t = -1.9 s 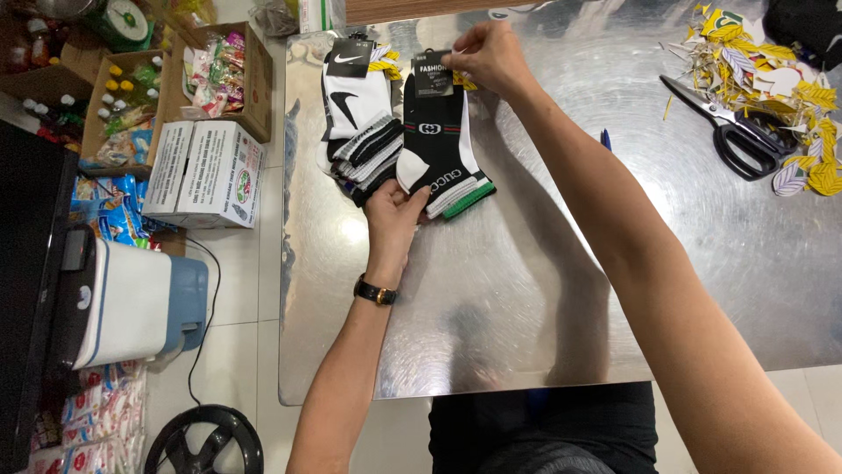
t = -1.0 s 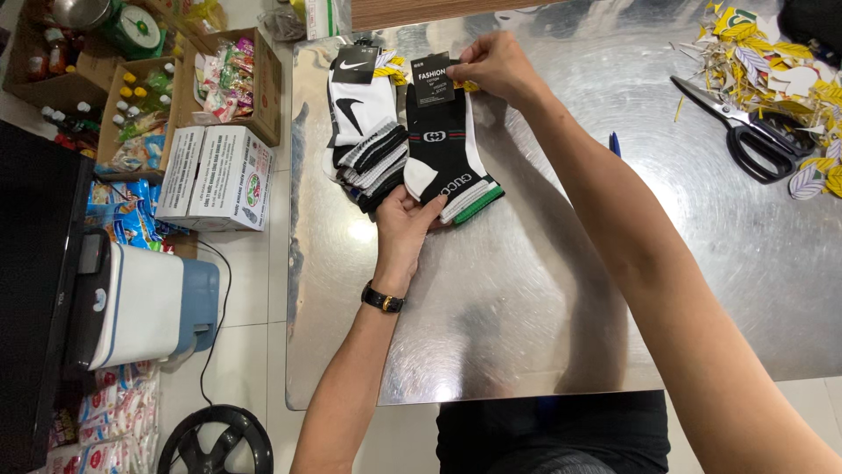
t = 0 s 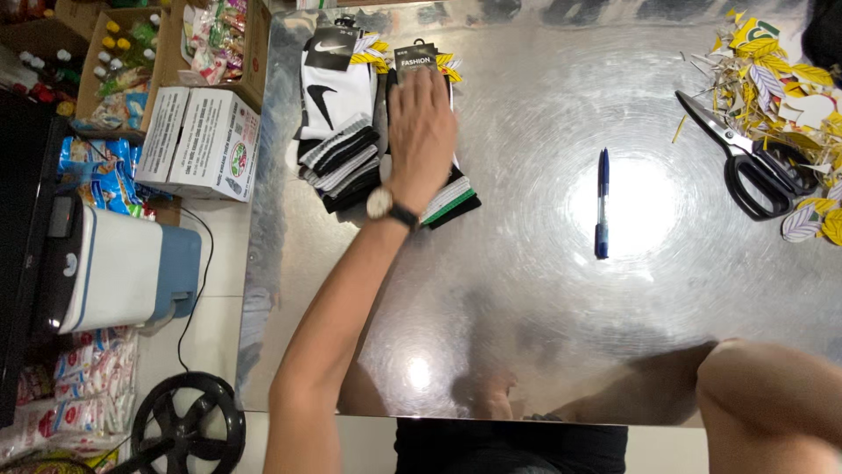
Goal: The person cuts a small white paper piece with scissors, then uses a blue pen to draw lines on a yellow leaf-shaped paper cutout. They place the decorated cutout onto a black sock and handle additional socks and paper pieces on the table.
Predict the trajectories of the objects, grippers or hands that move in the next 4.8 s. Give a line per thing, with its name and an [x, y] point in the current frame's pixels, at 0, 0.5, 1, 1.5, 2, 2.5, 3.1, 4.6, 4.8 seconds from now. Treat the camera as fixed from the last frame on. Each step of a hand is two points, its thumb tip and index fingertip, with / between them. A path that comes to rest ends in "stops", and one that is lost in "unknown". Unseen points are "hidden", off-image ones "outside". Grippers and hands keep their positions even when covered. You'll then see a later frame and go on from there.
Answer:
black Nike sock pair: hidden hidden outside outside outside [662, 272] [533, 239] stops
small white paper piece: hidden hidden hidden hidden hidden hidden hidden [758, 104] [587, 243]
left hand: [457, 115]/[437, 69] [460, 131]/[447, 88] [469, 168]/[429, 112] [463, 174]/[421, 113] [464, 175]/[422, 112] [465, 149]/[436, 97] [574, 278]/[569, 210] [582, 252]/[584, 195] [582, 246]/[591, 244]
right hand: [701, 203]/[697, 209] outside outside outside unknown

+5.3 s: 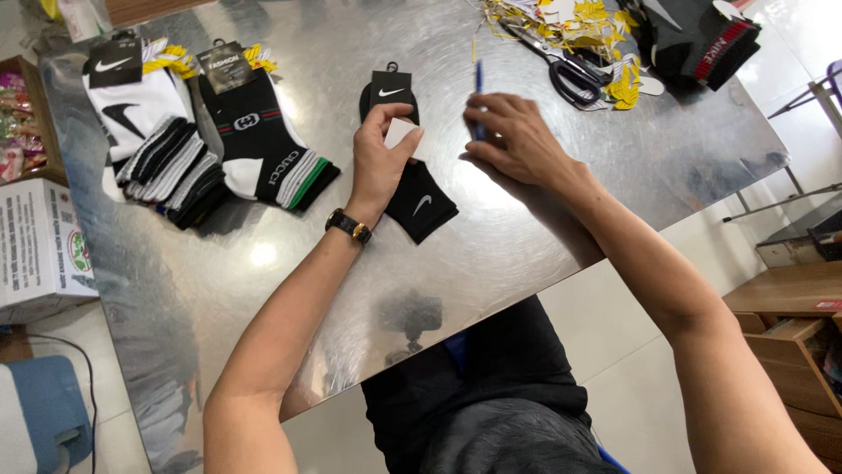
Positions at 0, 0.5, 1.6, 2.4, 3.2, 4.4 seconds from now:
small white paper piece: [403, 134] [440, 114] [436, 106] [438, 118] [442, 101] [420, 139]
blue pen: [479, 101] [526, 95] stops
left hand: [421, 129]/[412, 109] [450, 123]/[423, 81] [437, 115]/[433, 98] [432, 115]/[434, 112] [437, 103]/[438, 102] [420, 137]/[419, 142]
right hand: [463, 151]/[462, 111] [450, 105]/[453, 106] [446, 114]/[439, 99] [447, 109]/[445, 110] [451, 101]/[448, 101] [594, 79]/[600, 66]

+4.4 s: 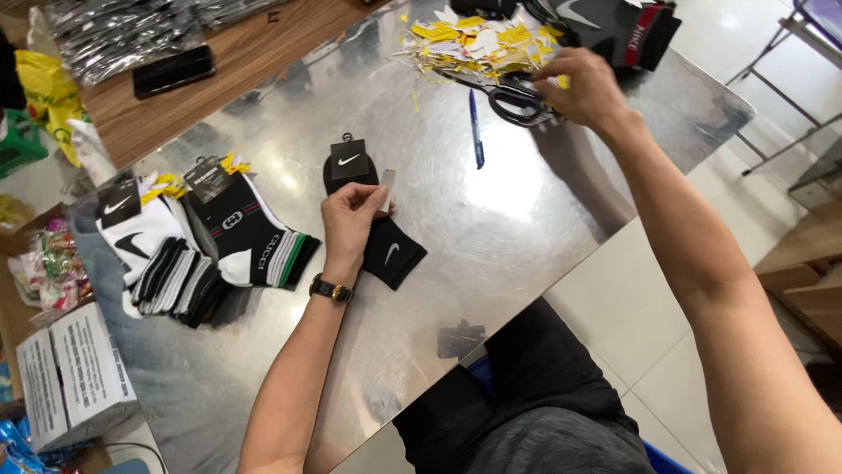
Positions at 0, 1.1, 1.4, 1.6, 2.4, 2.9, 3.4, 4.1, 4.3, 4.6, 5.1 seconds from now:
small white paper piece: [385, 188] [384, 194] [384, 192] [384, 193] [386, 187] [384, 175] [442, 154] [513, 143] [501, 109] [435, 149] [403, 110]
black-handled scissors: [500, 92] [568, 44] [566, 45] [564, 46] [564, 77] [550, 84] [560, 73] [624, 50] [602, 80] [479, 125] [498, 104]
left hand: [384, 187]/[386, 191] [383, 204]/[379, 199] [382, 199]/[382, 196] [383, 200]/[382, 196] [386, 194]/[385, 192] [384, 182]/[383, 180] [438, 163]/[438, 157] [502, 139]/[497, 136] [497, 114]/[491, 113] [434, 142]/[431, 145] [407, 123]/[403, 118]
right hand: [534, 87]/[536, 75] [560, 31]/outside [575, 16]/[553, 18] [598, 15]/[568, 22] [579, 66]/[551, 55] [547, 93]/[535, 69] [593, 61]/[543, 71] [659, 41]/[604, 40] [593, 77]/[579, 75] [496, 140]/[493, 119] [502, 117]/[481, 115]

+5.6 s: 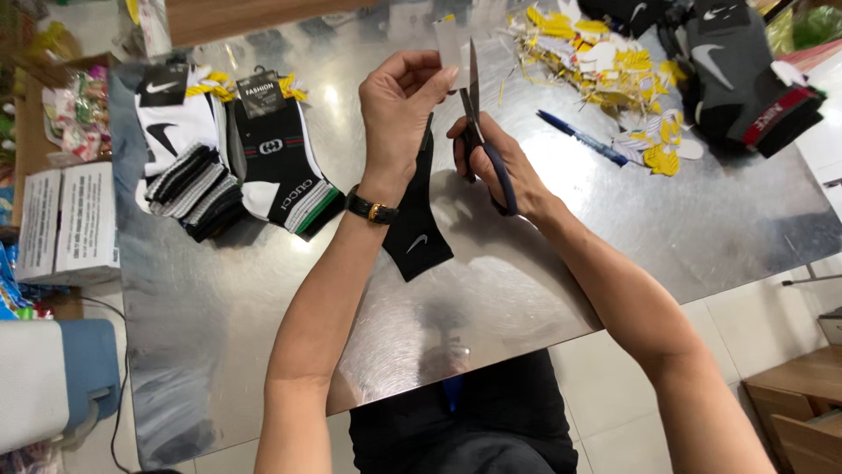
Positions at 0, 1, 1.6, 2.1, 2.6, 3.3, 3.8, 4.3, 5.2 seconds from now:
small white paper piece: [450, 50] [463, 71] [463, 76] [476, 90] [459, 74] [468, 95] [470, 97] [469, 95] [455, 91]
black-handled scissors: [478, 132] [480, 135] [480, 138] [488, 140] [494, 139] [491, 138] [491, 140] [496, 136] [510, 140]
left hand: [452, 70]/[446, 59] [463, 83]/[459, 68] [463, 88]/[459, 73] [475, 105]/[473, 88] [454, 83]/[459, 70] [461, 97]/[469, 89] [463, 100]/[469, 93] [466, 94]/[473, 87] [459, 90]/[453, 85]
right hand: [474, 153]/[451, 136] [475, 159]/[461, 148] [469, 161]/[465, 161] [477, 156]/[472, 159] [493, 158]/[472, 154] [494, 160]/[476, 162] [485, 161]/[479, 165] [484, 158]/[481, 158] [505, 173]/[480, 139]

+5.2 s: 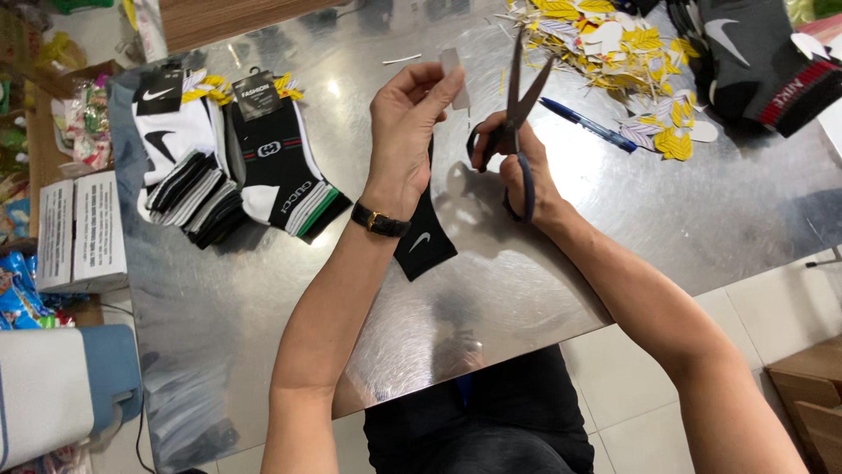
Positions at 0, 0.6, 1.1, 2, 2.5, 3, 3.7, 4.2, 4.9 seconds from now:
small white paper piece: [454, 79] [479, 86] [483, 89] [482, 89] [482, 92] [457, 75] [477, 83] [483, 86] [482, 87]
black-handled scissors: [513, 128] [504, 129] [509, 131] [508, 132] [508, 133] [511, 128] [493, 135] stops
left hand: [458, 78]/[451, 73] [481, 90]/[471, 91] [485, 96]/[473, 101] [485, 93]/[475, 99] [485, 95]/[473, 102] [462, 82]/[465, 69] [470, 83]/[471, 76] [477, 84]/[480, 80] [477, 86]/[480, 82]
right hand: [509, 164]/[482, 128] [501, 158]/[474, 127] [503, 159]/[482, 145] [502, 164]/[477, 128] [501, 163]/[483, 152] [509, 156]/[480, 134] [488, 162]/[471, 151] [488, 160]/[475, 151] [492, 158]/[480, 158]

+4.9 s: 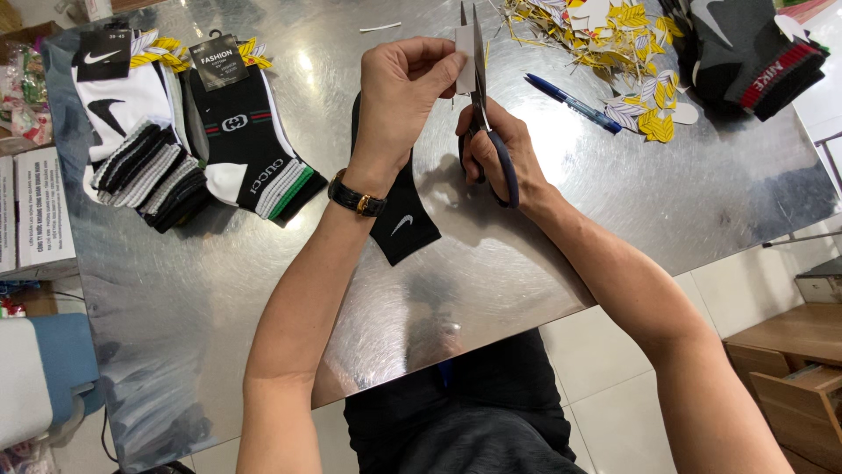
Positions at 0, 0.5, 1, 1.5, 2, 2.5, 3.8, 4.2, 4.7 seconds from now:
small white paper piece: [466, 59] [459, 62] [447, 66] [438, 66] [449, 47] [461, 42] [460, 49] [454, 54] [471, 76]
left hand: [461, 58]/[463, 54] [456, 55]/[457, 53] [448, 57]/[449, 52] [438, 54]/[441, 45] [446, 54]/[446, 29] [458, 50]/[456, 24] [457, 54]/[457, 32] [448, 48]/[451, 41] [465, 69]/[464, 63]

